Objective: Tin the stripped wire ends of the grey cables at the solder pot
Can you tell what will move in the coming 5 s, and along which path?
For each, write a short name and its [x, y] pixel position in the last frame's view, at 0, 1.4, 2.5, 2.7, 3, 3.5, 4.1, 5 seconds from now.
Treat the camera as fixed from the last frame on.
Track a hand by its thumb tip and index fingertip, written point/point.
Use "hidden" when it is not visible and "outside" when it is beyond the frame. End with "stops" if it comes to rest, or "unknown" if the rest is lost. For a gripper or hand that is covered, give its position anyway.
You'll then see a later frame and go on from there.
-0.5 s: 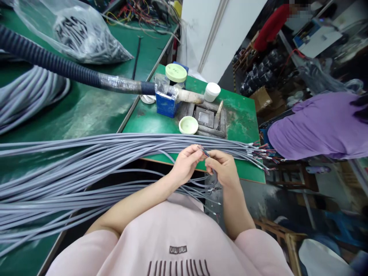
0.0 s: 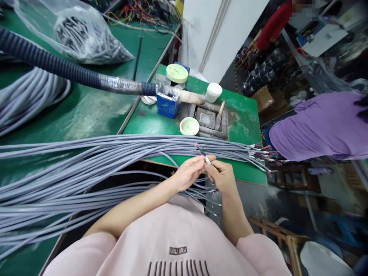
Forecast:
grey cable with stripped ends: [213, 182] [204, 182] [213, 145] [213, 145] [212, 146] [221, 134] [216, 130] [205, 185]
left hand: [206, 159]/[213, 162] [195, 157]/[199, 163] [179, 156]/[182, 153] [179, 155]/[182, 153] [179, 156]/[182, 154] [179, 155]/[182, 152] [180, 156]/[183, 151] [201, 168]/[202, 180]
right hand: [204, 165]/[204, 174] [200, 171]/[192, 167] [189, 120]/[187, 121] [187, 120]/[187, 121] [187, 120]/[186, 122] [214, 107]/[212, 108] [209, 107]/[209, 109] [205, 185]/[194, 186]

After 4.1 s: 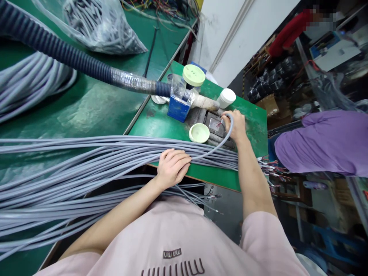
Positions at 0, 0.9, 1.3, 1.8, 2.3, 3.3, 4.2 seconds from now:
grey cable with stripped ends: [225, 139] [216, 203] [217, 208] [217, 209] [213, 217] [217, 224] hidden
left hand: [188, 164]/[193, 160] [215, 186]/[212, 196] [218, 192]/[215, 200] [219, 192]/[215, 201] [212, 186]/[215, 189] [205, 221]/[203, 221] [193, 164]/[192, 163]
right hand: [222, 115]/[220, 117] [215, 202]/[204, 203] [216, 206]/[207, 205] [217, 208]/[207, 205] [213, 209]/[203, 205] [233, 222]/[230, 219] [226, 170]/[215, 162]

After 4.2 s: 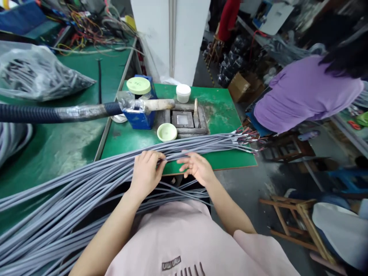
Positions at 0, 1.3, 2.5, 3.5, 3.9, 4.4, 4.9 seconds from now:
grey cable with stripped ends: [171, 157] [194, 195] stops
left hand: [164, 161]/[165, 160] [182, 164]/[181, 169] [174, 157]/[174, 161] [171, 156]/[172, 155] [172, 155]/[172, 155] [170, 157]/[170, 156] [171, 156]/[169, 156]
right hand: [194, 154]/[186, 152] [188, 171]/[184, 178] [187, 168]/[184, 177] [183, 165]/[181, 174] stops

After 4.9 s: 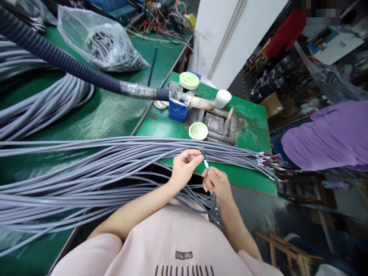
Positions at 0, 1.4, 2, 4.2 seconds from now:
grey cable with stripped ends: [214, 201] [214, 204] [219, 200] [231, 163]
left hand: [205, 156]/[201, 155] [203, 158]/[204, 157] [213, 163]/[214, 166] unknown
right hand: [208, 170]/[203, 177] [205, 167]/[200, 173] [214, 161]/[208, 161] [214, 121]/[216, 124]

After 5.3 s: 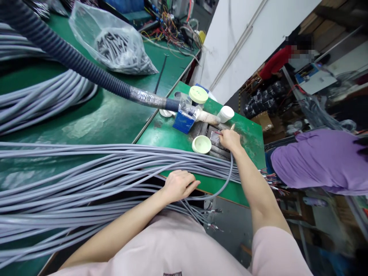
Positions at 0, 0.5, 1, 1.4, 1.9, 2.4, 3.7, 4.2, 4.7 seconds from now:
grey cable with stripped ends: [228, 179] [225, 183] [227, 182] [230, 177] [229, 176] [229, 186] [211, 202] [212, 211] [201, 226]
left hand: [199, 182]/[192, 185] [199, 182]/[192, 185] [199, 182]/[191, 185] [199, 182]/[191, 185] [199, 181]/[191, 185] [200, 179]/[195, 182] [213, 182]/[213, 189] [218, 194]/[213, 201] [209, 205]/[204, 221]
right hand: [220, 135]/[221, 136] [206, 141]/[206, 143] [210, 138]/[212, 140] [223, 135]/[224, 137] [220, 136]/[221, 136] [221, 148]/[223, 155] [214, 184]/[211, 175] [216, 177]/[215, 185] [218, 173]/[211, 179]

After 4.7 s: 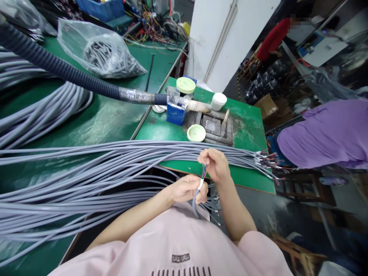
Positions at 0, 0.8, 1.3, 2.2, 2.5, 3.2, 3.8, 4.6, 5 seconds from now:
grey cable with stripped ends: [194, 201] [187, 197] [190, 197] [187, 182] [194, 183] [230, 165] [222, 160] [237, 155] [234, 147]
left hand: [201, 182]/[199, 197] [194, 176]/[191, 191] [194, 179]/[194, 188] [188, 163]/[192, 167] [191, 160]/[195, 161] [191, 171]/[193, 168] stops
right hand: [207, 153]/[203, 160] [200, 164]/[196, 163] [198, 168]/[191, 163] [203, 167]/[198, 161] [197, 176]/[189, 174] [211, 127]/[207, 127] [200, 127]/[197, 126] [220, 121]/[216, 119] [224, 117]/[222, 115]

